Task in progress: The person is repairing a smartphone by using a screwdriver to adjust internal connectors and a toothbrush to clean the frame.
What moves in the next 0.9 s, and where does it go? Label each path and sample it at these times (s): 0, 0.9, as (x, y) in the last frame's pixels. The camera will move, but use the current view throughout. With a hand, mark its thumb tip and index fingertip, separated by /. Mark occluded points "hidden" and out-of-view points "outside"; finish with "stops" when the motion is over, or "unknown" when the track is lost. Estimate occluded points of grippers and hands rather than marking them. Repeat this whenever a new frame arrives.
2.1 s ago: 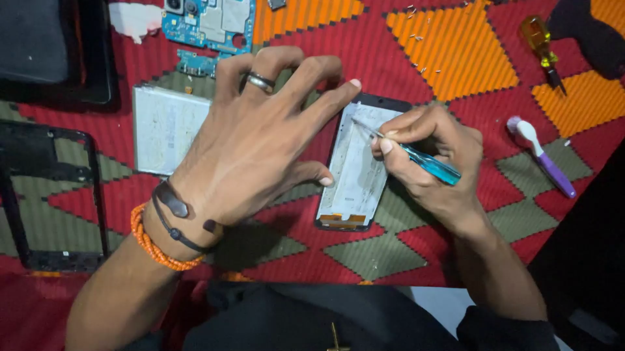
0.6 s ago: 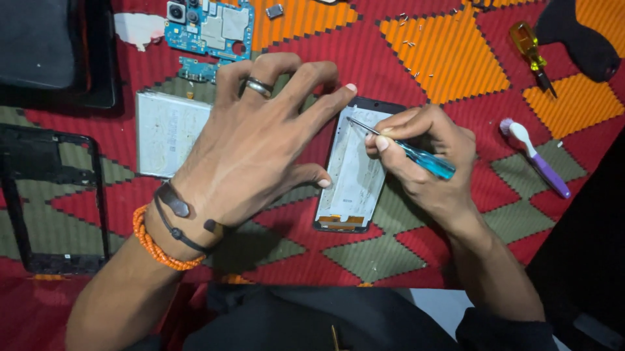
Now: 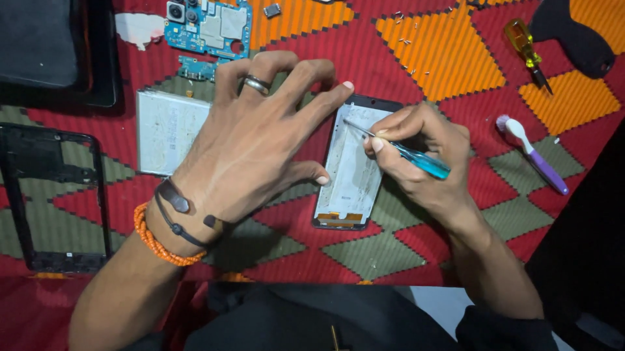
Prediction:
smartphone chassis with silver backing: (354, 164) (357, 177)
blue-handled screwdriver: (400, 149) (420, 153)
right hand: (372, 140)/(388, 137) (397, 136)/(405, 138)

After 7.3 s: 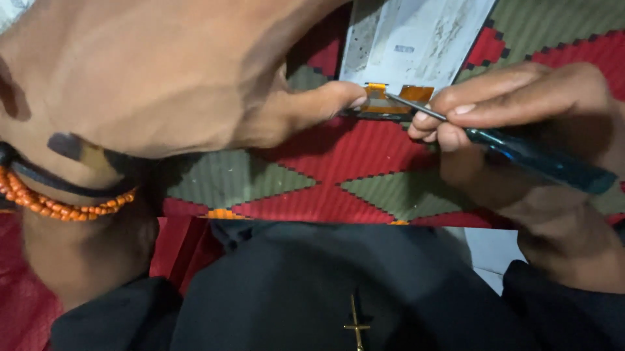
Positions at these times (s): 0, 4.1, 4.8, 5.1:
smartphone chassis with silver backing: hidden (441, 15) outside outside
blue-handled screwdriver: (493, 141) outside outside outside
right hand: (424, 119)/(433, 141) (610, 81)/outside outside unknown

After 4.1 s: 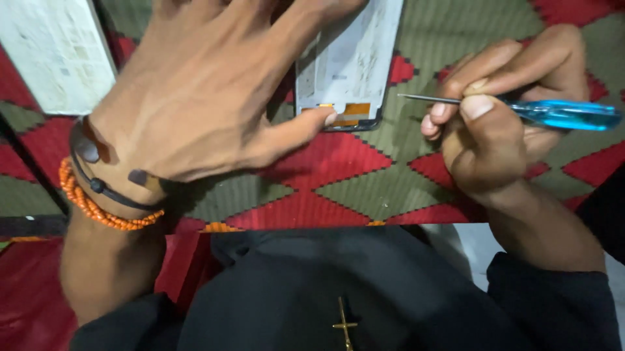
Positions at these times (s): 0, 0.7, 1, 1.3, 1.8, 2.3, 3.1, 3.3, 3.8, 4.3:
smartphone chassis with silver backing: (353, 54) (378, 24) (278, 36) (278, 68) (274, 68) (272, 77) (322, 120) (339, 123) (269, 108) (284, 97)
blue-handled screwdriver: (513, 108) (608, 96) outside outside (498, 35) (471, 52) (474, 52) (475, 52) (478, 52) outside
left hand: (335, 104)/outside (396, 120)/(353, 37) (254, 144)/(221, 61) (263, 141)/(207, 74) (345, 128)/(218, 36) (327, 149)/(248, 73) (331, 208)/(250, 121) (282, 253)/(176, 37) unknown
right hand: (472, 85)/(488, 84) outside outside outside/(589, 81) (480, 45)/(520, 44) outside (387, 46)/outside (438, 51)/outside (469, 54)/(519, 30) outside

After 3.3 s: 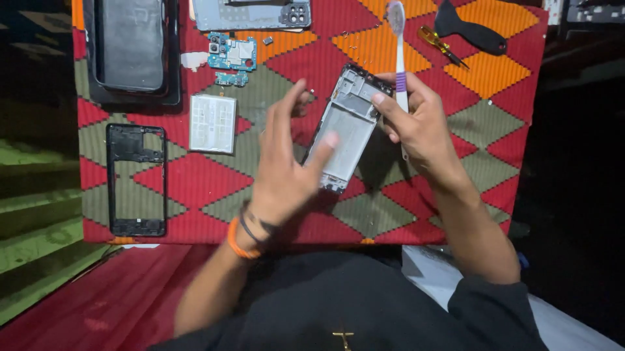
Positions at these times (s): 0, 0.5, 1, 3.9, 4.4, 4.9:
smartphone chassis with silver backing: (346, 128) (334, 93) (330, 106) (330, 121) (325, 124) (323, 120)
blue-handled screwdriver: (398, 115) (398, 112) (450, 113) stops
purple and white toothbrush: (401, 82) (414, 97) (522, 85) (382, 84) hidden hidden
left hand: (334, 137)/(309, 84) (303, 52)/(363, 61) (301, 73)/(354, 70) (307, 76)/(360, 93) (299, 78)/(357, 92) (298, 77)/(355, 84)
right hand: (374, 95)/(372, 82) (394, 113)/(409, 103) (493, 90)/(491, 91) (392, 81)/(417, 86) unknown

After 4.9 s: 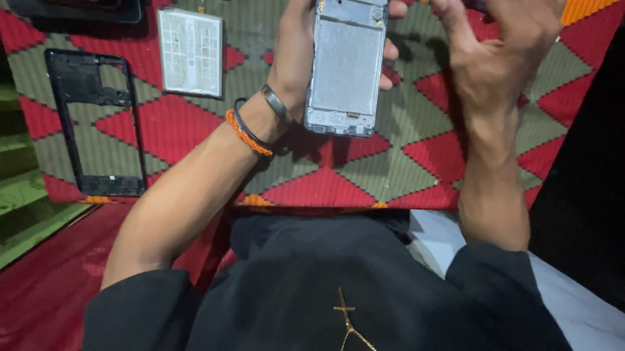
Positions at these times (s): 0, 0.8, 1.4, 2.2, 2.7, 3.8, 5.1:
smartphone chassis with silver backing: (347, 54) (346, 53) (342, 49) (344, 46) (345, 51) (343, 26) (343, 15)
purple and white toothbrush: hidden (432, 3) (400, 25) (404, 13) (399, 19) outside (421, 45)
left hand: outside outside/(391, 19) outside/(378, 6) outside/(384, 9) outside outside outside

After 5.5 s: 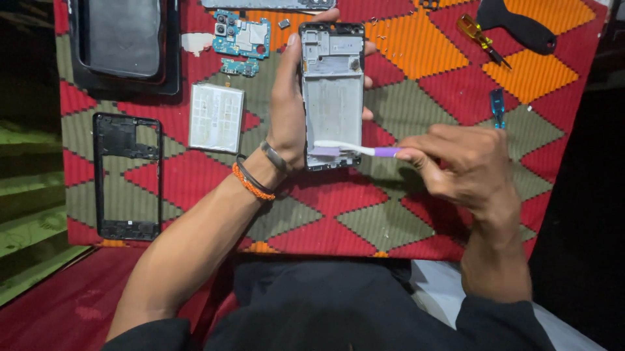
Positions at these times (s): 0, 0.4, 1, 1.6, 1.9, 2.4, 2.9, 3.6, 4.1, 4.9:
smartphone chassis with silver backing: (333, 96) (332, 95) (339, 97) (340, 97) (345, 103) stops
purple and white toothbrush: (381, 151) (385, 138) (388, 159) (386, 109) (377, 152) (396, 107) (380, 151) (418, 139) (411, 154) (374, 153)
left hand: (295, 37)/(340, 16) (292, 36)/(338, 14) (296, 41)/(352, 32) (300, 40)/(362, 37) (314, 45)/(362, 30) (316, 44)/(361, 31) (318, 45)/(362, 33) (320, 49)/(369, 45) (312, 48)/(372, 58) (309, 49)/(376, 56)
right hand: (410, 146)/(402, 147) (404, 138)/(405, 128) (409, 142)/(400, 149) (398, 117)/(410, 101) (397, 144)/(399, 140) (410, 119)/(414, 114) (399, 150)/(399, 142) (437, 140)/(443, 129) (431, 151)/(431, 142) (395, 156)/(395, 148)

